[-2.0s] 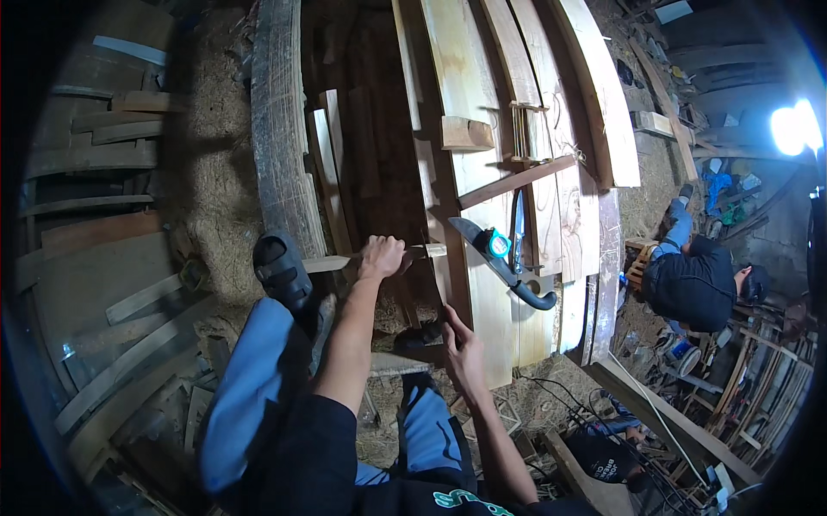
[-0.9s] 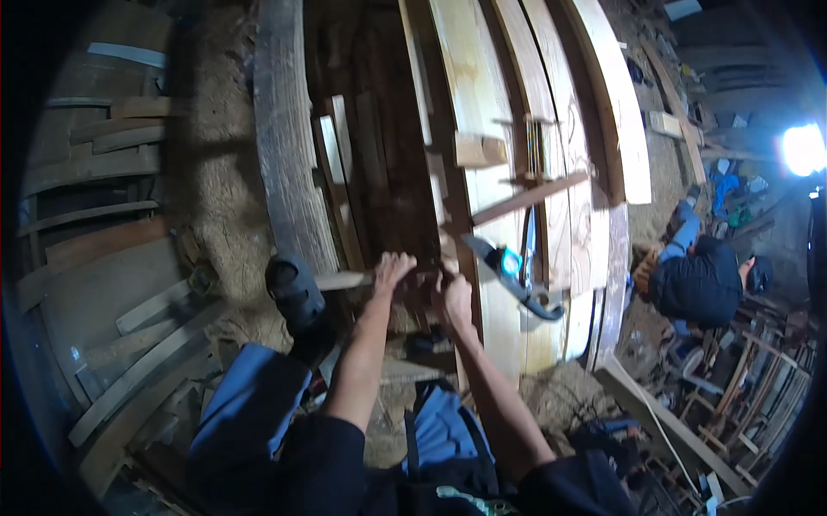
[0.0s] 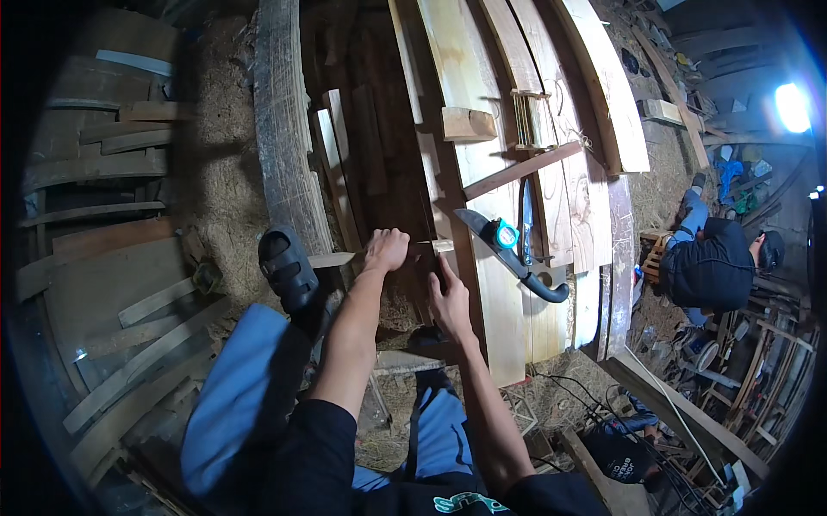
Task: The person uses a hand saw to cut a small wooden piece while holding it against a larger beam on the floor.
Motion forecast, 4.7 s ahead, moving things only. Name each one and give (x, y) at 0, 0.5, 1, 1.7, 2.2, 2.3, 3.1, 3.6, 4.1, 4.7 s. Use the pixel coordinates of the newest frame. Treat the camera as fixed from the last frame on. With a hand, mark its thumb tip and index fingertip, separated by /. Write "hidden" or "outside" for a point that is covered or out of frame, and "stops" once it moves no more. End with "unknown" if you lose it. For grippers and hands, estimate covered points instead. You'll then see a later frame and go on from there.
hand saw with brown handle: (433, 254) (446, 274) (441, 229) (436, 244) (431, 221) (426, 228) (426, 231) (440, 271) (432, 234) (426, 249)
left hand: (394, 242)/(393, 242) (408, 249)/(395, 242) (415, 253)/(402, 245) (412, 259)/(401, 250) (416, 254)/(408, 244) (407, 253)/(402, 247) (388, 241)/(386, 243) (409, 251)/(394, 243) (414, 256)/(400, 247) (394, 250)/(396, 251)
right hand: (426, 281)/(439, 262) (456, 311)/(475, 274) (437, 240)/(438, 230) (455, 269)/(453, 260) (426, 228)/(428, 222) (421, 239)/(423, 231) (426, 268)/(435, 253) (436, 302)/(452, 269) (431, 247)/(430, 240) (428, 286)/(428, 269)

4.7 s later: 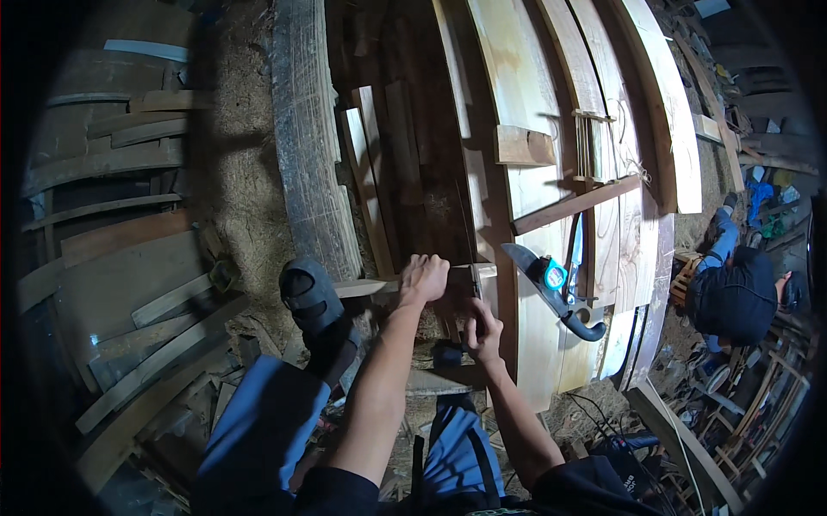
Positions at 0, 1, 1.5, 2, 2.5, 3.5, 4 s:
hand saw with brown handle: (473, 277) (504, 330) (499, 334) (490, 297) (475, 256) (483, 322) (492, 328)
left hand: (437, 273)/(438, 272) (450, 276)/(434, 259) (453, 274)/(438, 260) (457, 282)/(442, 267) (454, 286)/(445, 271) (449, 279)/(433, 261) (453, 279)/(439, 267)
right hand: (471, 317)/(472, 299) (508, 367)/(524, 332) (505, 380)/(517, 353) (485, 317)/(495, 298) (476, 263)/(480, 256) (495, 382)/(503, 358) (499, 387)/(505, 368)

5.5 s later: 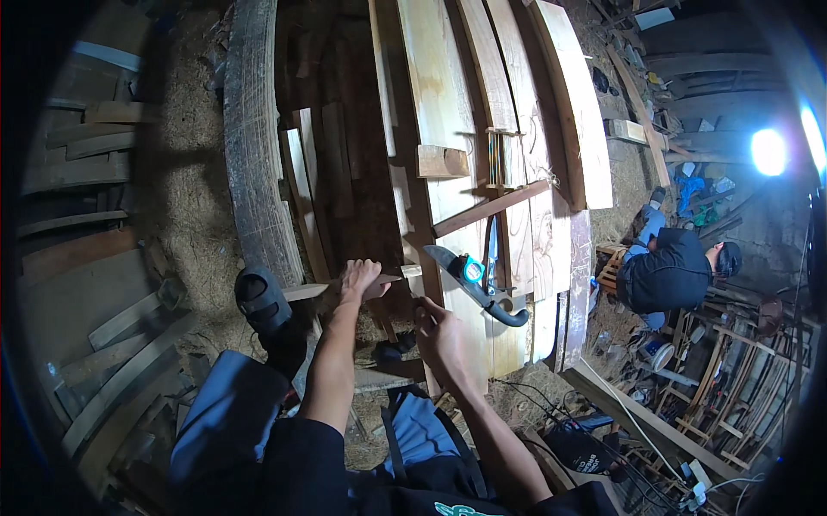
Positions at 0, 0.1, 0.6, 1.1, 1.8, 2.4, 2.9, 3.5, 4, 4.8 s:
hand saw with brown handle: (413, 294) (404, 282) (409, 278) (405, 279) (395, 272) (405, 283) (424, 320) (419, 319) (411, 299) (415, 291)
left hand: (386, 283)/(375, 275) (377, 274)/(370, 272) (383, 282)/(374, 275) (377, 275)/(367, 266) (372, 274)/(368, 270) (376, 284)/(370, 270) (381, 281)/(365, 267) stops
right hand: (418, 313)/(421, 300) (409, 308)/(410, 290) (411, 286)/(412, 277) (405, 286)/(407, 276) (396, 284)/(404, 268) (399, 312)/(411, 285) (425, 351)/(434, 331) (430, 355)/(436, 336) (421, 316)/(424, 310) (419, 297)/(420, 299)

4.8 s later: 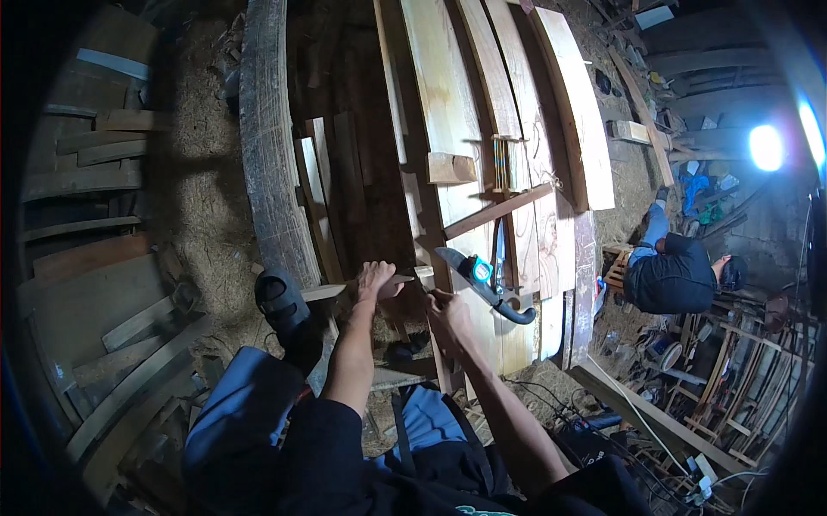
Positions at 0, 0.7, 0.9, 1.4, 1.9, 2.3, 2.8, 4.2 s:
hand saw with brown handle: (425, 289) (420, 297) (422, 288) (423, 282) (417, 288) (431, 310) (466, 303) (478, 323)
short pale wooden slat: (362, 284) (361, 284) (360, 284) (364, 282) (358, 279) (357, 276) (358, 290) (734, 452)
left hand: (397, 286)/(387, 275) (389, 271)/(386, 274) (396, 284)/(384, 274) (391, 276)/(386, 271) (385, 275)/(378, 267) (391, 273)/(378, 264) (392, 286)/(383, 268) (720, 466)/(745, 444)
right hand: (429, 294)/(430, 297) (419, 317)/(427, 304) (422, 302)/(428, 296) (416, 287)/(417, 291) (417, 307)/(424, 293) (432, 341)/(441, 325) (478, 349)/(484, 336) (709, 469)/(726, 447)

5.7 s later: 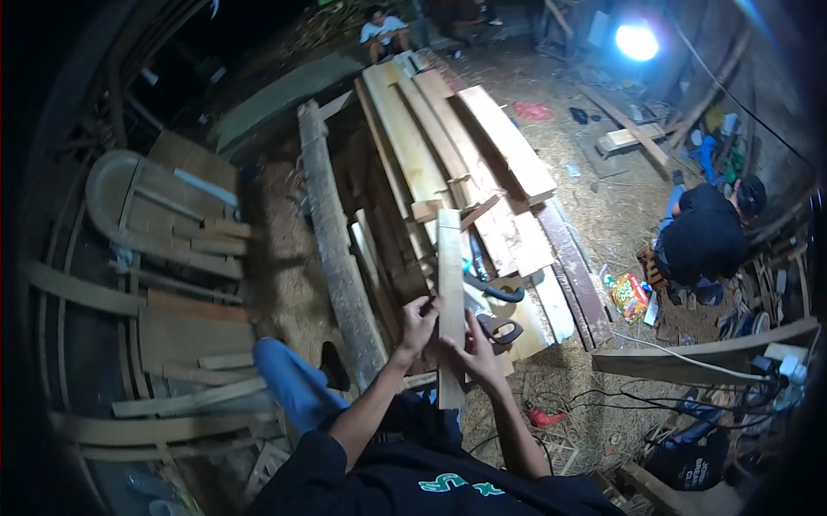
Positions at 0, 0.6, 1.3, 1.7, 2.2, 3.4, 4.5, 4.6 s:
short pale wooden slat: (450, 310) (363, 299) (338, 298) (333, 291) (338, 311) (343, 314) (332, 280) (332, 278)
left hand: (439, 298)/(442, 307) (348, 314)/(351, 313) (311, 323)/(315, 324) (304, 320)/(308, 322) (297, 329)/(303, 331) (305, 336)/(311, 337) (318, 295)/(334, 297) (317, 282)/(336, 284)
right hand: (444, 341)/(468, 310) (369, 333)/(372, 314) (339, 328)/(342, 313) (334, 324)/(339, 310) (336, 333)/(339, 318) (340, 333)/(342, 320) (336, 333)/(349, 304) (336, 332)/(350, 303)

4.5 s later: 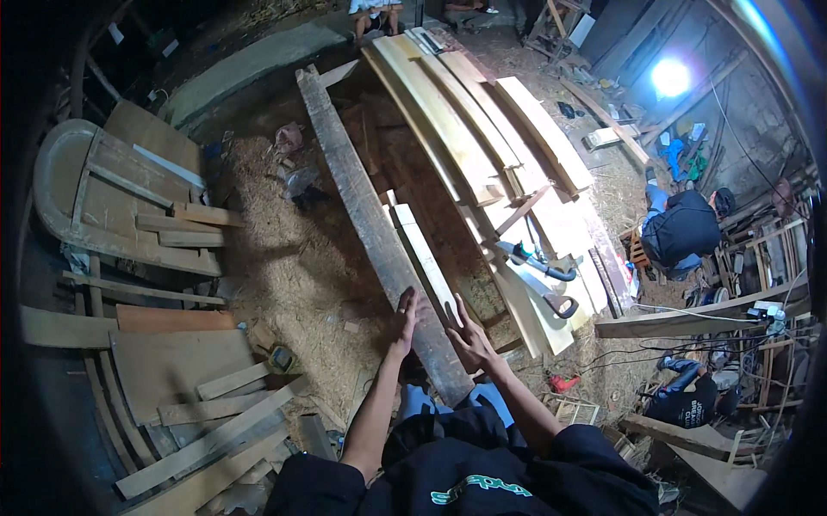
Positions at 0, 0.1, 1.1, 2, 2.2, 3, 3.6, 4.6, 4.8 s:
short pale wooden slat: (432, 273) (437, 271) (509, 315) (459, 337) (462, 331) (449, 292) (413, 292) (418, 313) (430, 309)
left hand: (410, 293)/(417, 293) (419, 278)/(430, 278) (514, 326)/(513, 289) (482, 338)/(475, 318) (487, 333)/(475, 306) (438, 294)/(424, 287) (390, 307)/(382, 293) (383, 289)/(377, 287) (383, 287)/(383, 288)
right hand: (450, 334)/(457, 299) (456, 333)/(462, 298) (561, 263)/(547, 267) (544, 296)/(527, 287) (532, 292)/(525, 272) (446, 318)/(450, 285) (413, 305)/(408, 285) (430, 332)/(422, 316) (442, 330)/(434, 312)

